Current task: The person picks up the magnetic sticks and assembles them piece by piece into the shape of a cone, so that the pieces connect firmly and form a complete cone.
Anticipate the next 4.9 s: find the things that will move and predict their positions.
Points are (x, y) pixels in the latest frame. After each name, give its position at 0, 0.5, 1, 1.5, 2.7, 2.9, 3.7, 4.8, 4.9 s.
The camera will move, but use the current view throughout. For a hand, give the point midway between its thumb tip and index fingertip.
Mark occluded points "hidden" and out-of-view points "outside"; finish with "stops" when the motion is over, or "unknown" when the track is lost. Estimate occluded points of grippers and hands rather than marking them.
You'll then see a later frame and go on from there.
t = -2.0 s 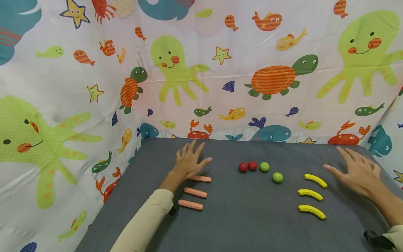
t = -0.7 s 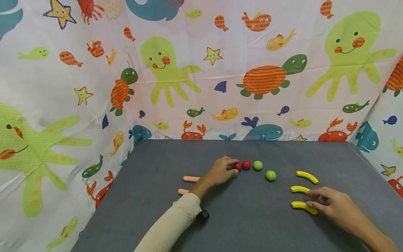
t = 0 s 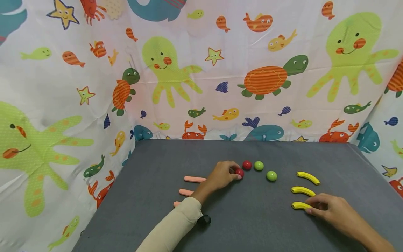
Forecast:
red magnetic ball: (239, 173) (240, 181) (242, 194) (246, 201) (256, 201) (257, 201) stops
curved yellow magnetic stick: (304, 206) (301, 205) (291, 203) (281, 201) (273, 205) (273, 206) (273, 208) (263, 218) (261, 217)
left hand: (242, 172) (245, 180) (246, 193) (251, 199) (259, 200) (259, 200) (257, 200) (259, 214) (260, 217)
right hand: (304, 206) (299, 204) (289, 202) (279, 201) (272, 206) (271, 205) (268, 202) (256, 198) (257, 198)

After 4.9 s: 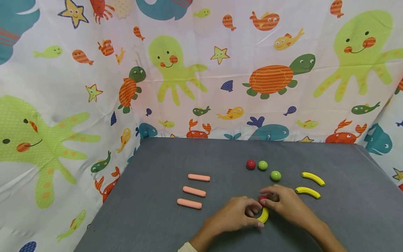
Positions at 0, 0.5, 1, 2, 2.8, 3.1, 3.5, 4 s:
red magnetic ball: (263, 201) (265, 203) (267, 205) (266, 209) stops
curved yellow magnetic stick: (264, 216) (259, 216) (258, 213) stops
curved yellow magnetic stick: (309, 190) (309, 190) (309, 190) hidden (304, 190) (305, 193) (302, 192) (289, 194)
right hand: (260, 197) (263, 201) (266, 204) (296, 185) (303, 189) (302, 190) (299, 190) (287, 192)

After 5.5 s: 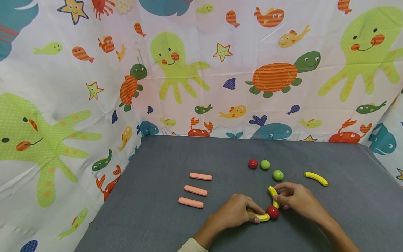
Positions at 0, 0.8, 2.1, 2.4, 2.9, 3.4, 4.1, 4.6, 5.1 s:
curved yellow magnetic stick: (260, 217) (263, 218) (278, 229) stops
left hand: (263, 216) (259, 216) (273, 232) (273, 232) (267, 208) (255, 180) (255, 162) (257, 164) (255, 166)
right hand: (273, 192) (274, 194) (267, 196) stops

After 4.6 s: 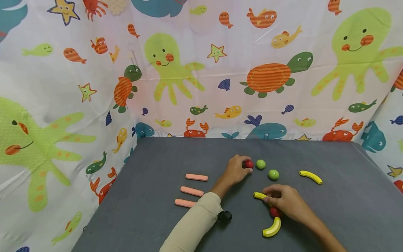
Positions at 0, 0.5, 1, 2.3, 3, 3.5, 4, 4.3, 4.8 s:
red magnetic ball: (249, 165) (248, 167) (245, 171) (246, 190) stops
curved yellow magnetic stick: (274, 229) (274, 230) (273, 230) (270, 229) (266, 230) stops
left hand: (252, 164) (251, 166) (250, 170) (252, 189) (252, 191) (252, 191) (249, 193) (258, 215) (262, 229)
right hand: (263, 196) (262, 197) (262, 197) (263, 195) (261, 196) (260, 197) (259, 194) (251, 188) (246, 188)

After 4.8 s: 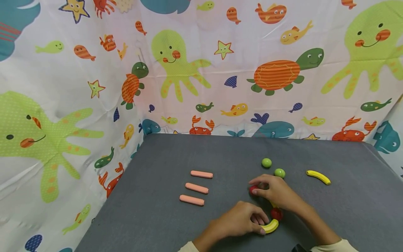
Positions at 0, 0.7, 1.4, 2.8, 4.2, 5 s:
red magnetic ball: (277, 214) (269, 219) (262, 213) (254, 213) stops
red magnetic ball: (253, 190) (270, 192) (284, 200) (284, 214) stops
curved yellow magnetic stick: (270, 228) (254, 218) (248, 204) (249, 198) stops
curved yellow magnetic stick: (273, 203) (278, 207) (278, 215) (271, 222) stops
left hand: (267, 228) (253, 214) (247, 195) (252, 193) (252, 192) unknown
right hand: (251, 186) (266, 188) (280, 195) (281, 192) (278, 170) (278, 174)

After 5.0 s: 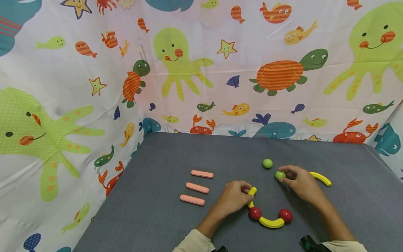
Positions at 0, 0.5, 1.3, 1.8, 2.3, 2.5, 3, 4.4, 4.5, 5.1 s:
curved yellow magnetic stick: (272, 223) (272, 223) (272, 223) (272, 223) (272, 223) (272, 223) (280, 220) (277, 220) stops
curved yellow magnetic stick: (321, 177) (321, 177) (321, 177) (321, 177) (319, 176) (319, 176) (317, 175) (311, 187) (308, 189) (294, 197)
right hand: (279, 175) (279, 175) (279, 175) (280, 175) (290, 172) (297, 170) (311, 171) (309, 183) (305, 184) (291, 190)

